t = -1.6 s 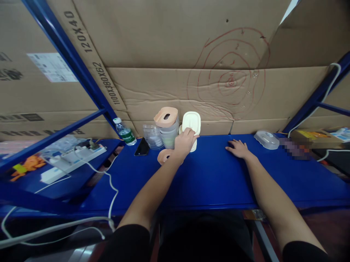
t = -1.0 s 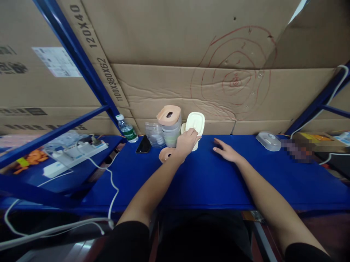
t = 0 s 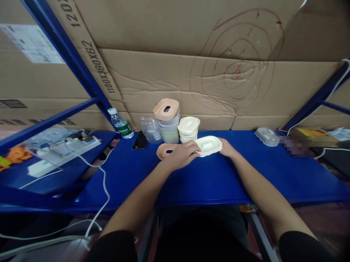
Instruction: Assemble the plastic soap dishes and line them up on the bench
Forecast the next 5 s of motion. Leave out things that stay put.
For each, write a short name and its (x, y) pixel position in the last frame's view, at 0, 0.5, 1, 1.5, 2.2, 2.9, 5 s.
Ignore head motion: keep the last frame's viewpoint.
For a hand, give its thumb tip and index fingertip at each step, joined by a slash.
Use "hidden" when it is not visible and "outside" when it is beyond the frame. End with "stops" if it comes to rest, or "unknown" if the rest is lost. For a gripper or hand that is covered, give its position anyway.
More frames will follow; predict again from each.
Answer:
cream soap dish base: (208, 146) (210, 158) (208, 160) (202, 162) (205, 164) (205, 164) hidden
pink slotted soap tray: (168, 151) (168, 151) (162, 151) (179, 147) (206, 141) (203, 157) (201, 160)
left hand: (199, 154)/(200, 153) (199, 162)/(200, 163) (186, 152)/(180, 153) (189, 149)/(185, 156) (195, 142)/(193, 139) (195, 158)/(192, 159) (157, 117)/(154, 119)
right hand: (209, 144)/(207, 140) (213, 152)/(221, 154) (212, 155)/(222, 156) (208, 155)/(216, 158) (213, 141)/(215, 144) (208, 150)/(216, 154) (206, 155)/(217, 160)

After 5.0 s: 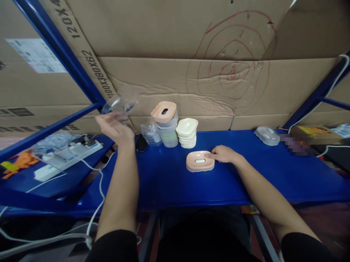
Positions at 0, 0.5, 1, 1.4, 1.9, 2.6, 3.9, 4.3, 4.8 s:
pink slotted soap tray: (200, 161) (200, 161) (200, 161) (201, 161) (200, 160) (201, 158) (255, 133) (258, 135) (256, 136)
clear soap dish lid: (121, 106) (199, 140) (201, 152) (201, 157) (200, 157) (202, 154) (255, 131) (258, 133) (257, 134)
left hand: (155, 119)/(153, 122) (182, 135)/(186, 141) (192, 149)/(192, 150) (195, 153)/(191, 160) (193, 152)/(190, 160) (194, 151)/(193, 151) (199, 162)/(194, 155) (199, 160)/(195, 153) (185, 139)/(183, 134)
right hand: (205, 155)/(216, 160) (208, 144)/(210, 145) (209, 150)/(216, 155) (207, 154)/(216, 160) (206, 153)/(216, 161) (205, 161)/(202, 153) (242, 134)/(243, 134) (242, 132)/(240, 130) (219, 138)/(218, 138)

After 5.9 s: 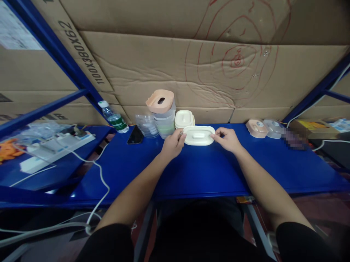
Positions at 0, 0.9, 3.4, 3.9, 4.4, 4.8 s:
cream soap dish base: (199, 135) (197, 154) (196, 157) (196, 157) (196, 157) hidden
pink slotted soap tray: (160, 100) (160, 100) (201, 136) (198, 145) (197, 151) (197, 152)
right hand: (211, 135)/(216, 138) (205, 150)/(214, 154) (210, 135)/(216, 139) (205, 143)/(214, 152) (203, 145)/(214, 155) (202, 149)/(215, 155)

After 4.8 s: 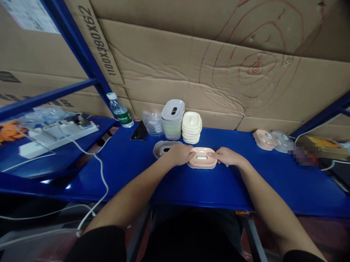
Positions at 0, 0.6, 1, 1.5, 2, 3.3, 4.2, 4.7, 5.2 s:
pink slotted soap tray: (202, 157) (202, 158) (202, 158) (202, 158) (202, 158) (202, 158) (202, 159) (200, 158) (233, 139)
clear soap dish lid: hidden hidden (147, 120) (137, 106) (202, 134) (206, 152) (203, 156) (202, 154) (235, 137)
left hand: (195, 153)/(190, 153) (157, 118)/(152, 111) (153, 117)/(150, 114) (138, 112)/(137, 112) (182, 128)/(184, 131) (192, 145)/(187, 152) (192, 150)/(184, 155) (194, 149)/(186, 152) (197, 152)/(188, 153)
right hand: (208, 155)/(219, 163) (207, 155)/(218, 162) (207, 155)/(218, 161) (207, 154)/(217, 160) (219, 140)/(214, 137) (213, 144)/(219, 153) (209, 149)/(217, 157) (202, 167)/(197, 148) (231, 144)/(233, 132)

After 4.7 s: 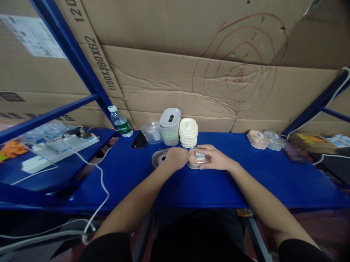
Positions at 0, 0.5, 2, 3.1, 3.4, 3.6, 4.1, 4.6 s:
pink slotted soap tray: (198, 159) (228, 140) (245, 139) stops
clear soap dish lid: (199, 156) (230, 138) (246, 136) stops
gray slotted soap tray: (160, 158) (160, 158) (199, 162) (163, 154) (163, 154) (163, 154) (163, 154) (159, 153)
cream soap dish base: (188, 127) (188, 127) (188, 127) (206, 128) (207, 150) (199, 158) (203, 158) (200, 161)
left hand: (192, 152)/(185, 156) (194, 154)/(187, 156) (205, 174)/(205, 159) (186, 150)/(187, 145) (195, 150)/(194, 145) (195, 152)/(194, 152) (199, 162)/(198, 159) (183, 157)/(180, 151)
right hand: (201, 168)/(195, 150) (227, 144)/(228, 133) (204, 152)/(202, 147) (200, 141)/(203, 137) (200, 162)/(202, 159) (192, 170)/(197, 164) (206, 157)/(205, 154) (200, 161)/(204, 158)

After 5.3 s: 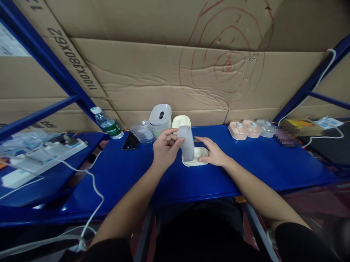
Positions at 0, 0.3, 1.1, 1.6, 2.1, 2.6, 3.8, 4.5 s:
gray slotted soap tray: (186, 143) (195, 137) (196, 153) (194, 156) stops
clear soap dish lid: hidden hidden hidden hidden hidden (135, 128) (194, 147) (194, 152)
left hand: (183, 139)/(178, 132) (191, 142)/(183, 128) (187, 164)/(187, 150) (184, 167)/(182, 155) (143, 126)/(138, 124) (143, 127)/(141, 127) (184, 141)/(182, 136) (189, 150)/(184, 150)
right hand: (196, 162)/(194, 139) (200, 157)/(204, 127) (201, 167)/(195, 143) (200, 169)/(192, 146) (199, 167)/(192, 146) (198, 168)/(192, 147) (201, 157)/(199, 136) (203, 164)/(198, 144)

